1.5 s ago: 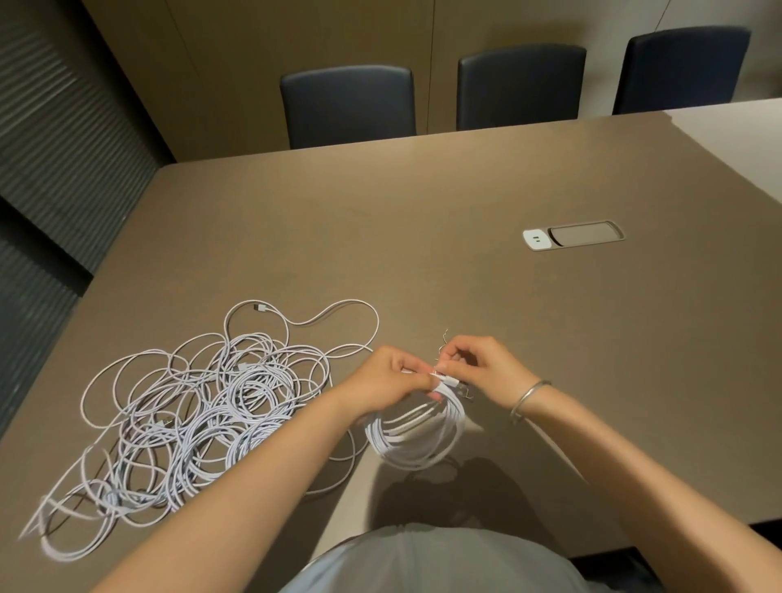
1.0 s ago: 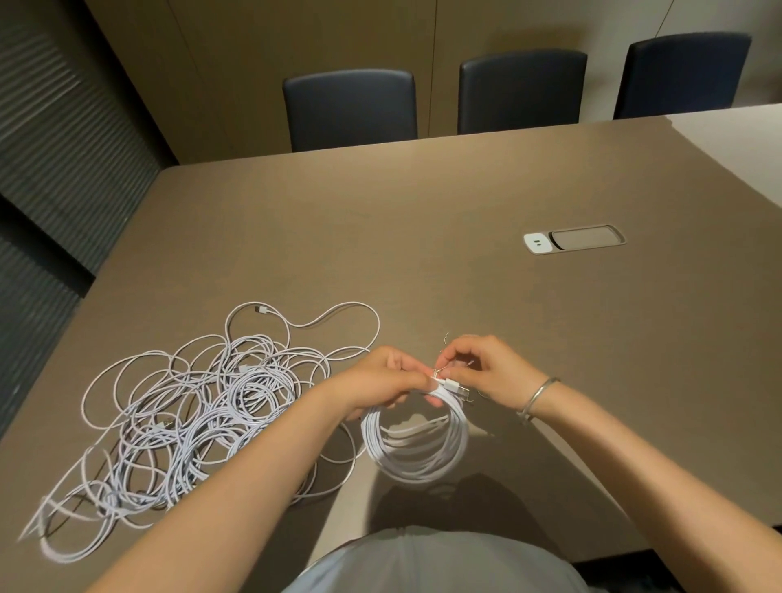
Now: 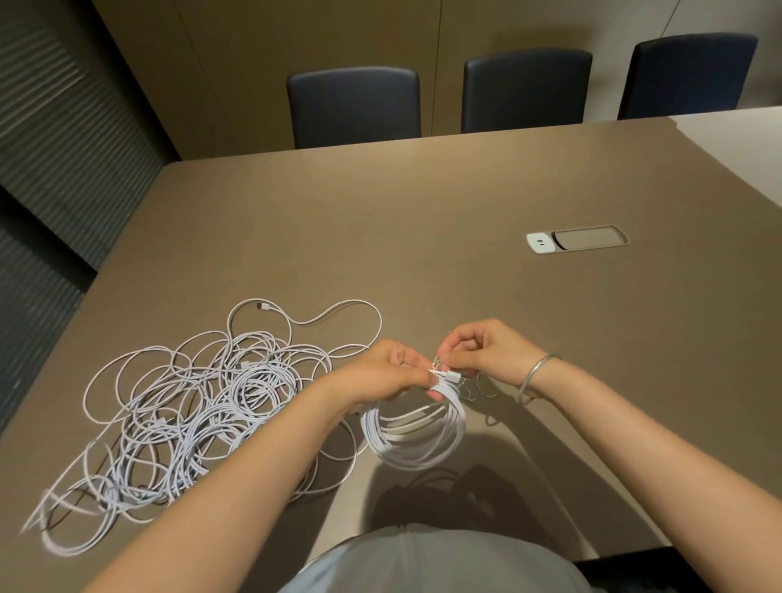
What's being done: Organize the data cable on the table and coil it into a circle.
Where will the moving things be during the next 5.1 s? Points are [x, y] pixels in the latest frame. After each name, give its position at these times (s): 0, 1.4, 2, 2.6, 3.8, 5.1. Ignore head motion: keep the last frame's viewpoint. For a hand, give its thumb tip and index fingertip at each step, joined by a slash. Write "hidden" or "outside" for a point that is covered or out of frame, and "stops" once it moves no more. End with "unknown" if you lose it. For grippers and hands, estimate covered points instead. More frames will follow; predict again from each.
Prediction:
white data cable: [414, 424] [431, 437] [428, 347] [419, 345] [426, 377] [455, 294]
thin white twist tie: [436, 364] [439, 357] [433, 331] [423, 306] hidden hidden
left hand: [432, 381]/[438, 386] [433, 378]/[449, 363] [440, 346]/[434, 300] [431, 316]/[424, 312] [432, 325]/[421, 333] [437, 295]/[422, 287]
right hand: [445, 362]/[439, 359] [440, 359]/[438, 361] [442, 330]/[447, 340] [440, 322]/[427, 309] [437, 336]/[442, 304] [478, 310]/[476, 289]

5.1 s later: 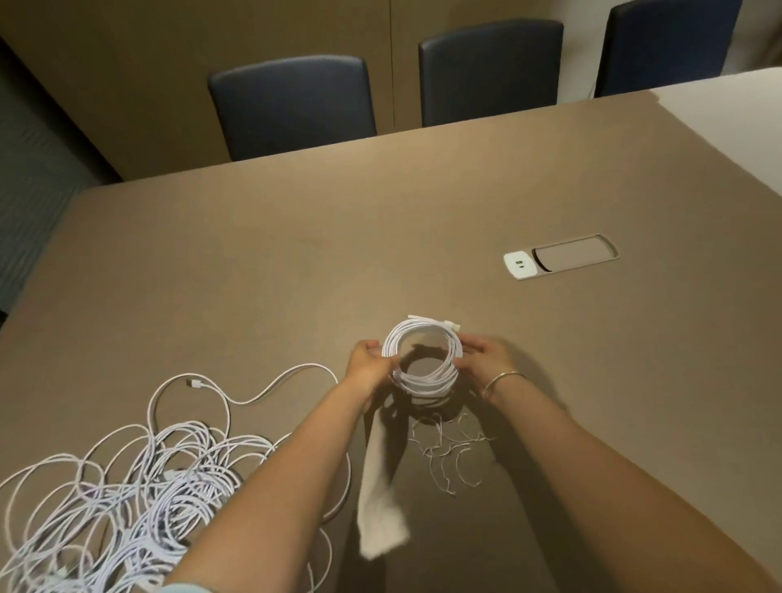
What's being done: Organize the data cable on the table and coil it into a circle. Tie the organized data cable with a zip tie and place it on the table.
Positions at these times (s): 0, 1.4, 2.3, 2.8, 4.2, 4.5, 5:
white data cable: hidden hidden outside outside [71, 578] outside outside
tangled pile of white cables: [141, 501] [169, 531] [126, 556] outside outside hidden hidden
left hand: [400, 360]/[383, 347] [172, 543]/[192, 526] outside [102, 590]/outside outside/[34, 533] outside outside
right hand: [451, 373]/[447, 343] [308, 468]/[304, 459] outside outside [83, 523]/[85, 526] outside [154, 483]/[171, 491]

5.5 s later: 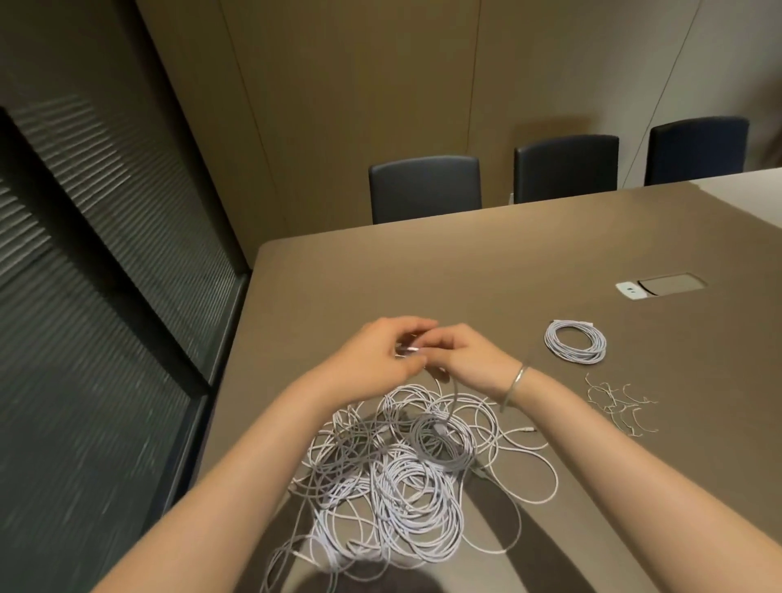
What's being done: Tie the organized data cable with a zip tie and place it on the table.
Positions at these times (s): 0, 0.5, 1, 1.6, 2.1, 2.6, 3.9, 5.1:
white data cable: [415, 351] [411, 340] [365, 255] [272, 337] [326, 308] [350, 277] [249, 263] [302, 259]
left hand: [426, 358]/[437, 321] [404, 339]/[401, 358] [354, 251]/[372, 269] [184, 223]/[209, 233] [244, 270]/[271, 278] [333, 247]/[362, 283] [175, 205]/[182, 221] [248, 222]/[274, 239]
right hand: [415, 354]/[405, 362] [405, 352]/[418, 329] [312, 419]/[326, 367] [373, 370]/[394, 381] [425, 247]/[410, 247] [325, 304]/[298, 283] [452, 323]/[478, 338] [291, 345]/[310, 309]

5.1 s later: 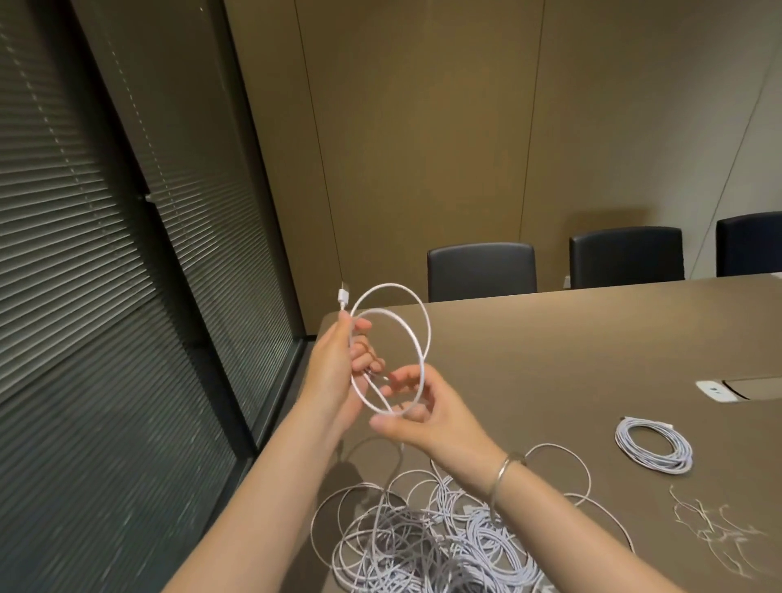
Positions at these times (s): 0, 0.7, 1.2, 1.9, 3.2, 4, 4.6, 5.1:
white data cable: [389, 345] [394, 348] [399, 337] [329, 337] [369, 344] [412, 345] [341, 304] [310, 314]
left hand: [346, 310]/[367, 326] [346, 303]/[372, 323] [354, 306]/[360, 326] [284, 302]/[290, 321] [325, 308]/[340, 322] [369, 308]/[375, 338] [284, 275]/[308, 286] [260, 282]/[275, 302]
right hand: [376, 423]/[392, 390] [412, 370]/[408, 384] [382, 416]/[389, 392] [517, 378]/[531, 395] [376, 434]/[367, 383] [443, 336]/[430, 322] [425, 436]/[444, 460] [469, 361]/[475, 368]

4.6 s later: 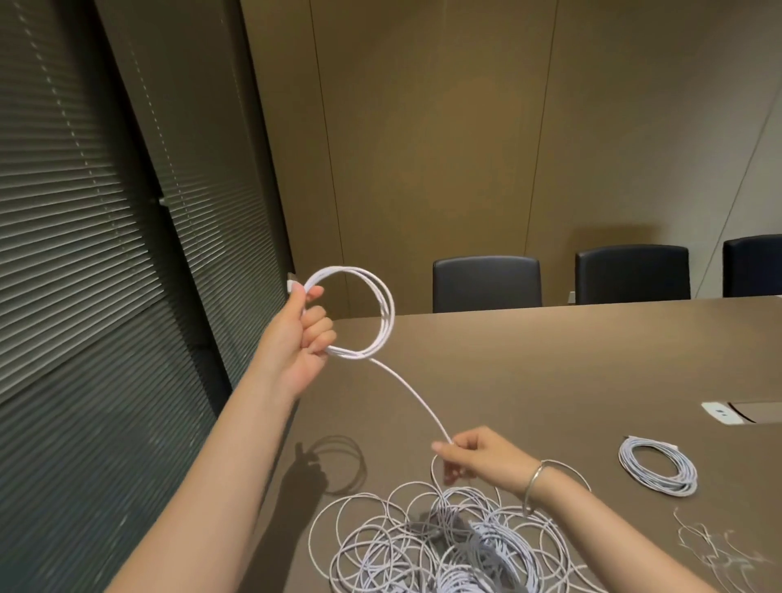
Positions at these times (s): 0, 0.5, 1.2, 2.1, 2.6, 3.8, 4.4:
white data cable: [349, 313] [319, 321] [398, 342] [375, 336] [380, 342] [331, 308] [333, 325]
left hand: [295, 282]/[318, 295] [271, 288]/[285, 309] [364, 304]/[381, 330] [326, 294]/[332, 313] [337, 300]/[348, 324] [278, 272]/[285, 295] [296, 283]/[301, 312]
right hand: [429, 448]/[446, 472] [476, 374]/[480, 381] [394, 334]/[410, 347] [421, 409]/[415, 401] [398, 408]/[382, 406] [442, 473]/[447, 481] [484, 351]/[466, 341]

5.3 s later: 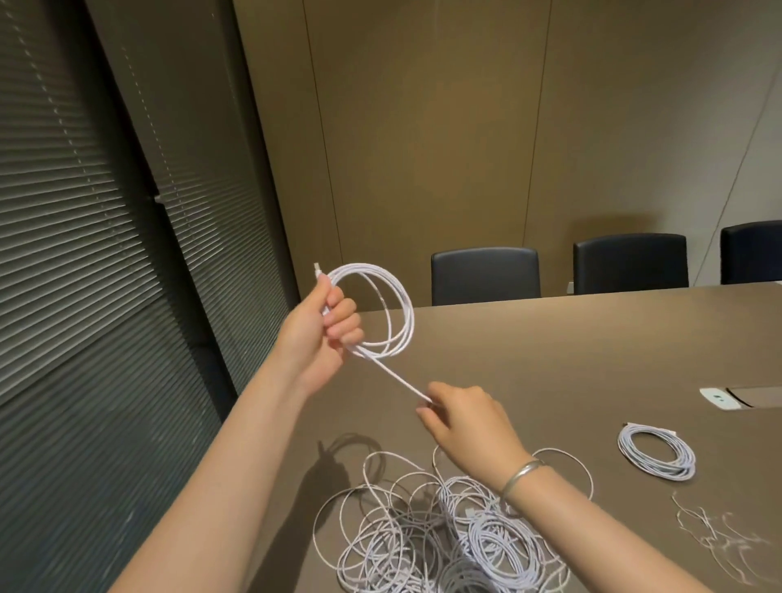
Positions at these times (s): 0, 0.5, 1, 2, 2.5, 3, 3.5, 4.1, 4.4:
white data cable: [370, 311] [309, 305] [389, 331] [401, 332] [411, 328] [365, 293] [313, 313] [411, 314] [405, 316]
left hand: [327, 273]/[328, 305] [267, 264]/[264, 290] [360, 288]/[367, 319] [344, 268]/[376, 316] [358, 280]/[378, 318] [311, 256]/[325, 289] [272, 268]/[276, 302] [378, 282]/[387, 327] [385, 302]/[384, 331]
right hand: [419, 400]/[433, 405] [487, 394]/[497, 406] [403, 355]/[407, 347] [427, 341]/[427, 326] [438, 330]/[429, 317] [400, 445]/[418, 466] [490, 357]/[477, 360] [381, 334]/[366, 308] [377, 346]/[408, 328]

